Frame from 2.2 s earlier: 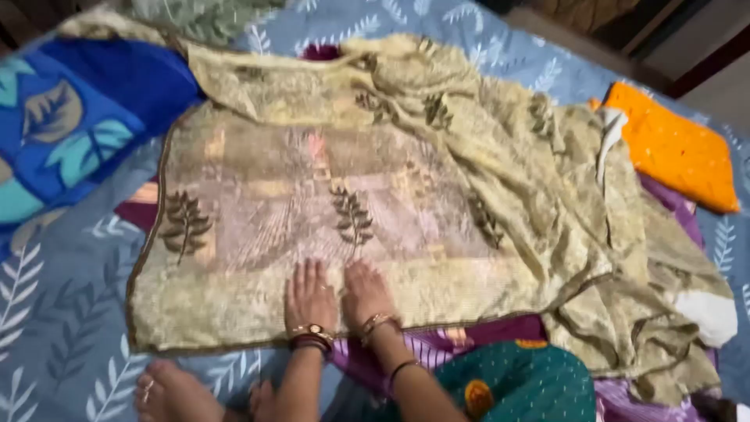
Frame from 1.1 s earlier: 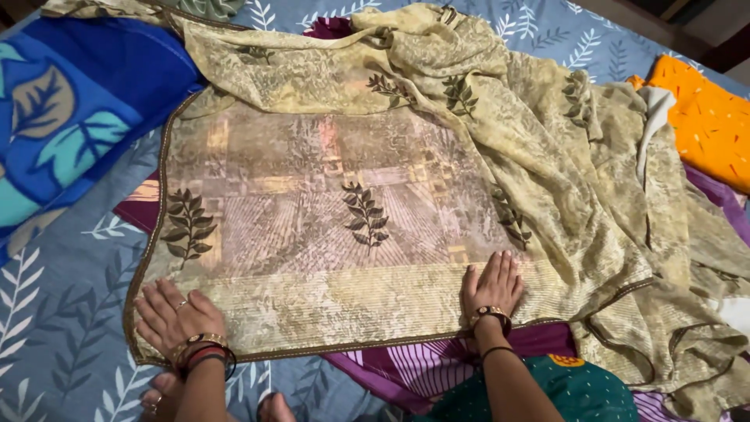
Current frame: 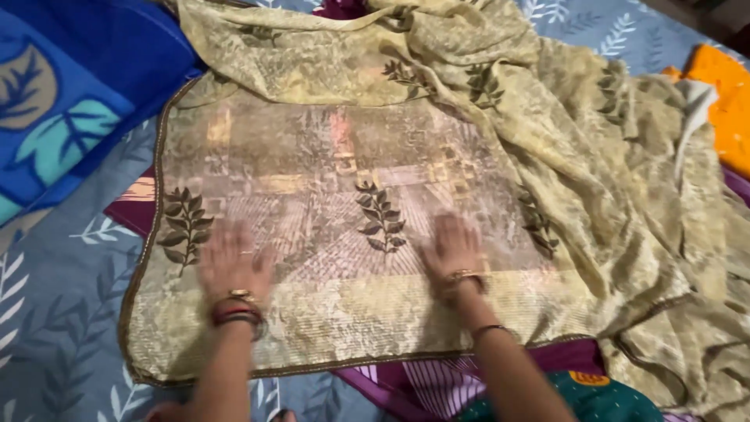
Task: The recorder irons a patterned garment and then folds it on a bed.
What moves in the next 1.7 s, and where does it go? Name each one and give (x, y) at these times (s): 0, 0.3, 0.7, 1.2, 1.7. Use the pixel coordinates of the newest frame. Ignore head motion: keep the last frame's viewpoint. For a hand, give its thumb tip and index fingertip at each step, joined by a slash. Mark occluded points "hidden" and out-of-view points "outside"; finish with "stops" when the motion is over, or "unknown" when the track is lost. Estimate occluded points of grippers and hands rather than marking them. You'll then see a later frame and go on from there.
beige leaf-patterned garment: (398, 199) (394, 200) (392, 197) (388, 189) (386, 189)
left hand: (271, 248)/(240, 219) (228, 214)/(185, 199) (284, 195)/(261, 169) (328, 152)/(320, 126) (278, 197)/(253, 165)
right hand: (420, 245)/(440, 214) (474, 215)/(491, 201) (395, 189)/(411, 160) (345, 155)/(351, 128) (411, 208)/(421, 178)

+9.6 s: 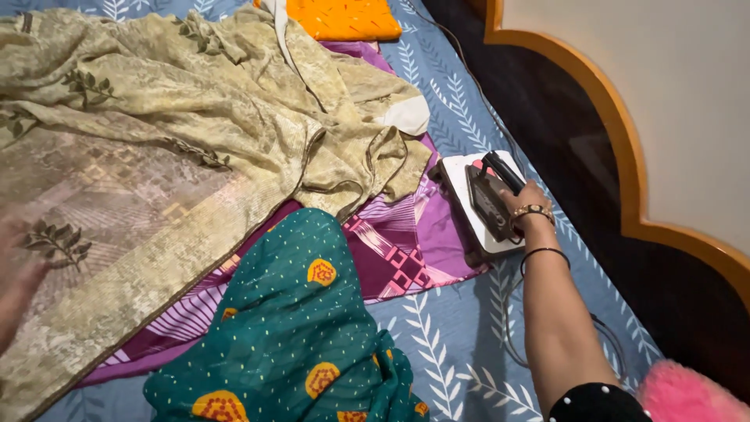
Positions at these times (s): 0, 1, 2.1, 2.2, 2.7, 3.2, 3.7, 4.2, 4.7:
dark clothes iron: (495, 199) (500, 204) (154, 237) (120, 255) outside (224, 228) (167, 281) outside outside
beige leaf-patterned garment: (141, 188) (141, 188) (141, 188) (141, 188) (141, 188) (141, 188) (105, 207) (114, 193) (96, 196)
left hand: (6, 241)/(23, 226) (89, 281)/(84, 239) outside outside outside outside outside outside outside
right hand: (500, 192)/(527, 187) (492, 178)/(513, 169) (118, 250)/(139, 221) (77, 272)/(101, 239) outside (199, 242)/(200, 221) (152, 308)/(160, 285) outside outside

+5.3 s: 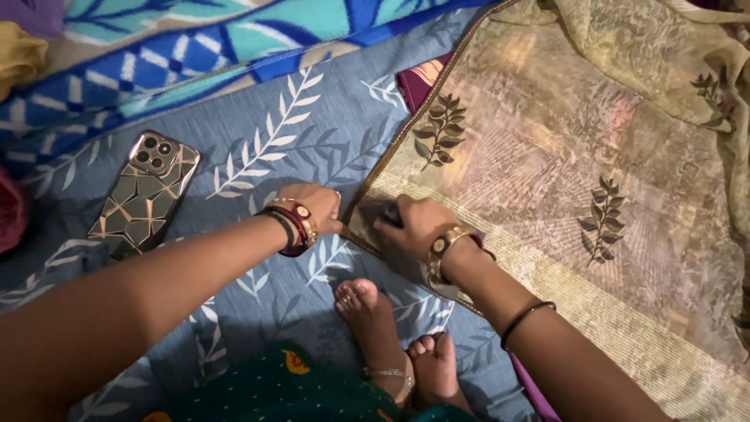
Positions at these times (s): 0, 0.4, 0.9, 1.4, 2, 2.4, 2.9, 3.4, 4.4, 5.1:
dark clothes iron: (410, 240) (423, 225) (455, 164) (463, 208) (488, 95) (478, 196) (476, 198) (469, 136) (496, 226) (557, 63)
beige leaf-patterned garment: (621, 199) (619, 197) (616, 182) (631, 187) (639, 179) (645, 191) (661, 197) (657, 188) (650, 191) (636, 192)
left hand: (338, 229)/(327, 217) (344, 229)/(325, 216) (346, 225)/(329, 213) (352, 226)/(336, 213) (408, 248)/(390, 245) (435, 108)/(433, 105) (486, 6)/outside (412, 180)/(407, 174) (420, 124)/(417, 127) (481, 132)/(481, 90)
right hand: (378, 226)/(405, 214) (392, 189)/(421, 186) (437, 104)/(463, 111) (447, 168)/(471, 146) (502, 34)/(533, 7) (476, 155)/(507, 113) (477, 175)/(501, 132) (474, 93)/(498, 52) (511, 184)/(541, 153) (586, 4)/outside

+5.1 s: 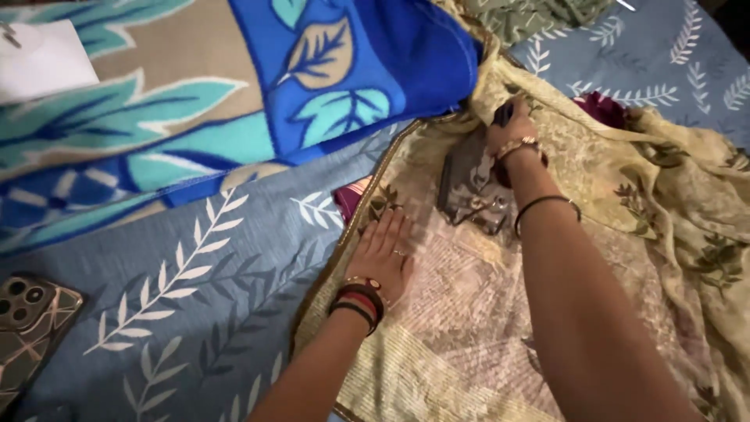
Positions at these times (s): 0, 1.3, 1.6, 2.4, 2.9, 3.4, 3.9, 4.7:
dark clothes iron: (478, 173) (549, 181) (539, 329) (594, 279) (612, 271) outside (677, 285) outside
left hand: (410, 256)/(405, 214) (472, 277)/(468, 240) (459, 292)/(457, 251) (511, 304)/(530, 275) (534, 313)/(531, 271) (528, 353)/(525, 310) (604, 364)/(613, 330) (511, 364)/(515, 320)
right hand: (496, 126)/(514, 101) (571, 138)/(574, 140) (546, 283)/(566, 260) (613, 243)/(640, 225) (627, 229)/(657, 204) outside (707, 251)/(728, 232) outside

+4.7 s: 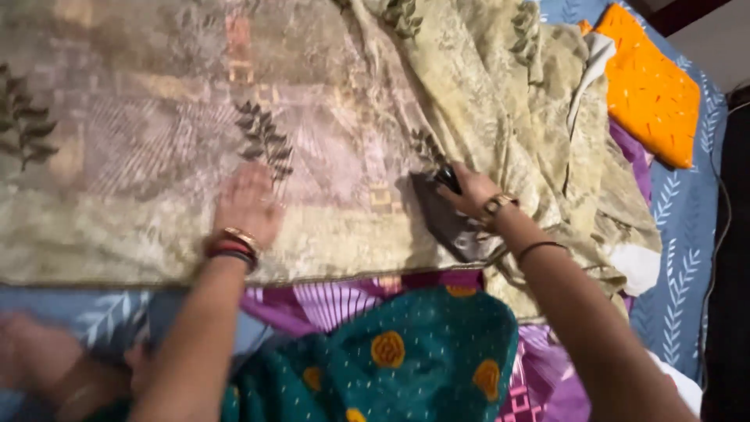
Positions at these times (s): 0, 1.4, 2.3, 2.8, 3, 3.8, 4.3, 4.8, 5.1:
dark clothes iron: (455, 216) (430, 212) (216, 262) (129, 266) (98, 273) (85, 266) (102, 247) (102, 210) (103, 184)
beige leaf-patterned garment: (305, 117) (305, 117) (308, 119) (276, 114) (284, 111) (288, 113) (288, 109) stops
left hand: (275, 204)/(264, 166) (192, 298)/(215, 282) (26, 302)/(41, 290) outside outside (17, 290)/outside (14, 262)/(0, 303) (24, 287)/(4, 305) (24, 286)/(10, 300)
right hand: (442, 189)/(451, 166) (424, 245)/(435, 218) (182, 270)/(203, 235) (88, 282)/(109, 248) (52, 290)/(77, 254) (36, 270)/(65, 234) (53, 247)/(87, 214) (31, 196)/(66, 168) (27, 167)/(63, 138)

